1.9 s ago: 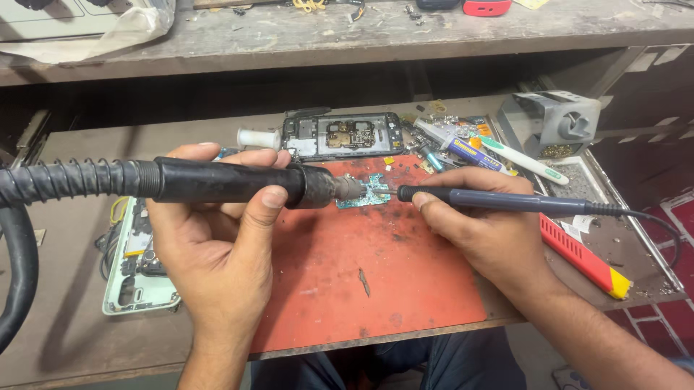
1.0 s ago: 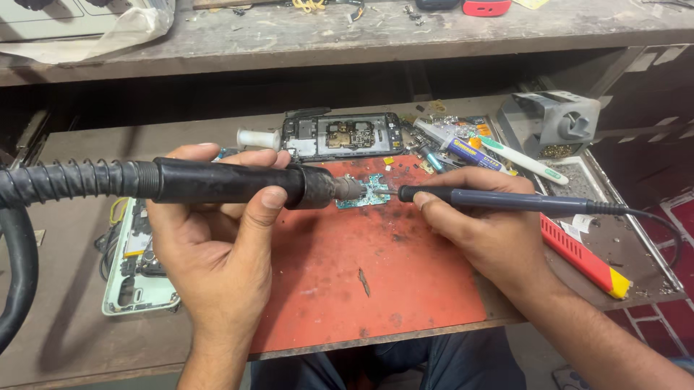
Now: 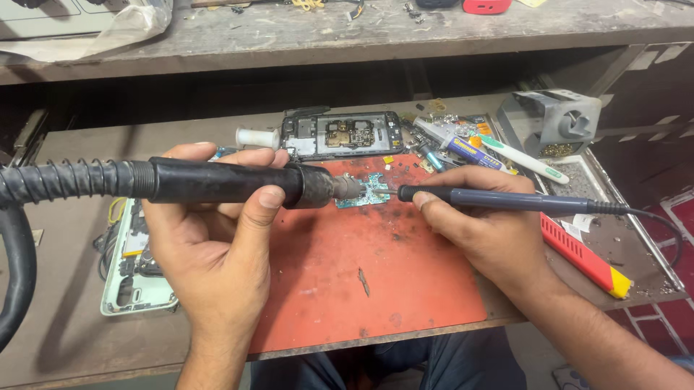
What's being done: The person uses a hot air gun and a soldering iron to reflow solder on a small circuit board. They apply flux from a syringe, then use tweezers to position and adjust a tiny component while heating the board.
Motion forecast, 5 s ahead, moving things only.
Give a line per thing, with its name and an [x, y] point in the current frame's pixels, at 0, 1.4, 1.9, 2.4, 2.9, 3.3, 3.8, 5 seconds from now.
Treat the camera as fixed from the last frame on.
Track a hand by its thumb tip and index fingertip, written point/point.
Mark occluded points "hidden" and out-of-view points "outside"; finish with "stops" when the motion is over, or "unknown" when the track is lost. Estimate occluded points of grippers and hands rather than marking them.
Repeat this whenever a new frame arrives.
black hot air gun: [232, 183] [232, 182] [231, 181] [234, 144] [409, 68] [484, 50] [472, 66] [231, 82]
blue soldering iron: [488, 199] [497, 190] [521, 186] [587, 147] outside outside [639, 139] [656, 137]
left hand: [274, 187]/[209, 154] [271, 186]/[207, 155] [270, 182]/[205, 160] [279, 150]/[203, 114] [462, 92]/[401, 27] [528, 74]/[478, 18] [515, 84]/[468, 36] [291, 86]/[211, 48]
right hand: [424, 199]/[422, 190] [432, 186]/[430, 186] [462, 169]/[459, 159] [543, 142]/[530, 129] outside [614, 101]/[617, 104] [561, 130]/[573, 126] [482, 182]/[489, 157]

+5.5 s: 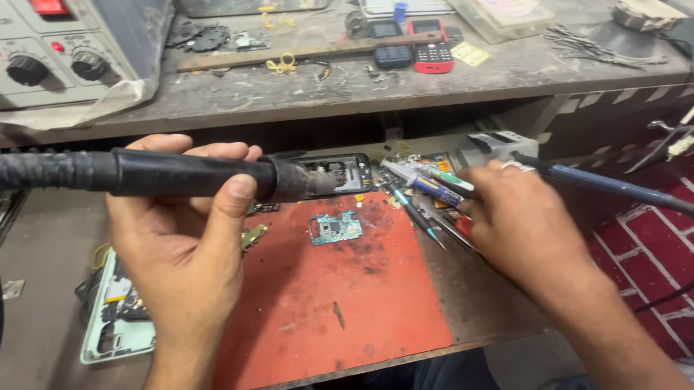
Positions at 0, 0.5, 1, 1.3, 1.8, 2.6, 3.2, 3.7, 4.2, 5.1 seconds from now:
black hot air gun: [206, 177] [190, 185] [204, 184] [206, 186] [203, 196] [160, 221] [173, 237] stops
flux paste syringe: [428, 185] [428, 185] [428, 185] [421, 181] [456, 125] [407, 180] [399, 203] [397, 204] [394, 206] [402, 207]
dark metal tweezers: hidden [463, 155] [442, 202] hidden hidden hidden hidden hidden hidden hidden
left hand: [243, 178]/[179, 143] [227, 182]/[153, 137] [241, 184]/[172, 136] [243, 183]/[176, 142] [238, 194]/[173, 148] [203, 214]/[125, 181] [218, 231]/[146, 204] [225, 231]/[157, 210] [222, 230]/[156, 208] [219, 231]/[156, 210]
right hand: [470, 201]/[465, 179] [437, 171]/[436, 160] [441, 213]/[459, 206] [442, 190]/[438, 173] [464, 153]/[465, 130] [405, 194]/[460, 117] [399, 221]/[448, 164] [394, 224]/[444, 164] [389, 227]/[440, 167] [397, 226]/[450, 168]

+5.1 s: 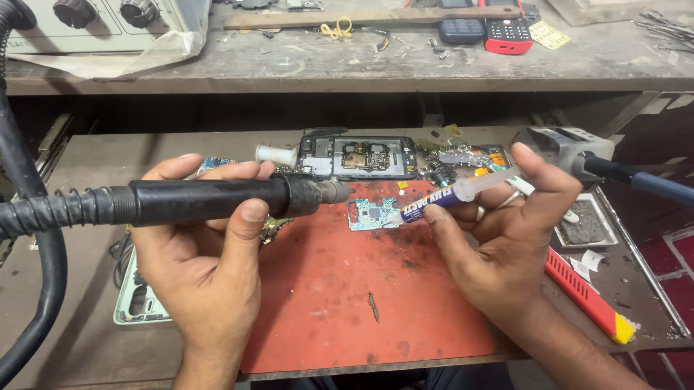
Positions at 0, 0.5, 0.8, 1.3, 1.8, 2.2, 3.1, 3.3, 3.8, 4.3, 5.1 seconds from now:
flux paste syringe: [452, 194] [457, 194] [461, 192] [469, 186] [464, 186] [465, 186] [457, 189] [457, 187] [458, 186] [449, 189] [454, 173]
right hand: [437, 214]/[510, 157] [443, 212]/[517, 157] [447, 210]/[520, 155] [456, 200]/[535, 156] [449, 202]/[526, 153] [451, 201]/[528, 153] [444, 208]/[516, 152] [444, 206]/[517, 150] [441, 202]/[515, 152] [436, 208]/[508, 152] [439, 191]/[510, 140]

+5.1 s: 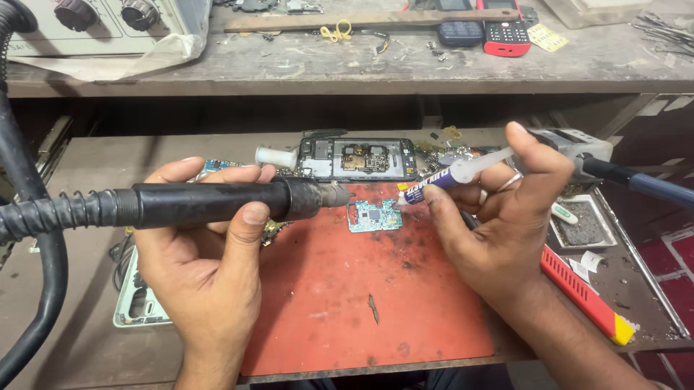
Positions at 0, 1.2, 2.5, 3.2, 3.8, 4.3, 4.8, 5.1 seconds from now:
black hot air gun: [218, 203] [219, 200] [219, 202] [225, 198] [225, 197] [224, 196] [249, 163] [259, 168]
flux paste syringe: [451, 175] [515, 143] [515, 126] [484, 170] [474, 175] [474, 175] hidden hidden
dark metal tweezers: hidden hidden hidden hidden [497, 185] [557, 126] [488, 163] [488, 169]
left hand: [262, 199]/[201, 172] [262, 196]/[200, 170] [262, 198]/[197, 166] [258, 195]/[197, 161] [256, 193]/[192, 158] [260, 194]/[196, 157] [288, 167]/[225, 118] [296, 166]/[238, 125]
right hand: [436, 193]/[505, 143] [497, 160]/[607, 108] [501, 149]/[600, 60] [505, 174]/[514, 171] [514, 209]/[515, 190] [507, 154]/[512, 141] [465, 172]/[465, 162] [465, 179]/[470, 166]

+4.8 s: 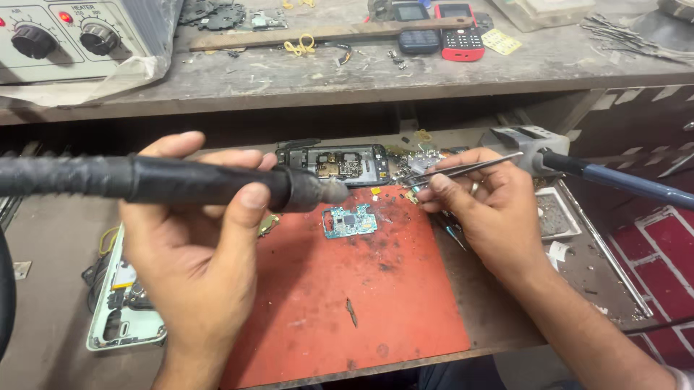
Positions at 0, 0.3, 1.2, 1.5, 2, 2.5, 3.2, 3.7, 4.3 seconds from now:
black hot air gun: [219, 185] [230, 189] [222, 198] [222, 198] [224, 197] [226, 198] [232, 189] stops
dark metal tweezers: [461, 169] [461, 175] [447, 181] [446, 182] [444, 182] [445, 182] [449, 180] [445, 180] [436, 191]
left hand: [259, 187]/[192, 143] [268, 185]/[207, 149] [262, 194]/[201, 164] [261, 194]/[202, 166] [262, 196]/[203, 165] [264, 198]/[207, 169] [267, 192]/[207, 157] [266, 187]/[212, 160] [261, 190]/[204, 155]
right hand: [439, 179]/[439, 169] [440, 186]/[444, 173] [438, 189]/[441, 176] [437, 189]/[441, 178] [436, 189]/[440, 179] [437, 191]/[440, 180] [437, 188]/[441, 177] [435, 188]/[437, 177] [423, 200]/[426, 186]

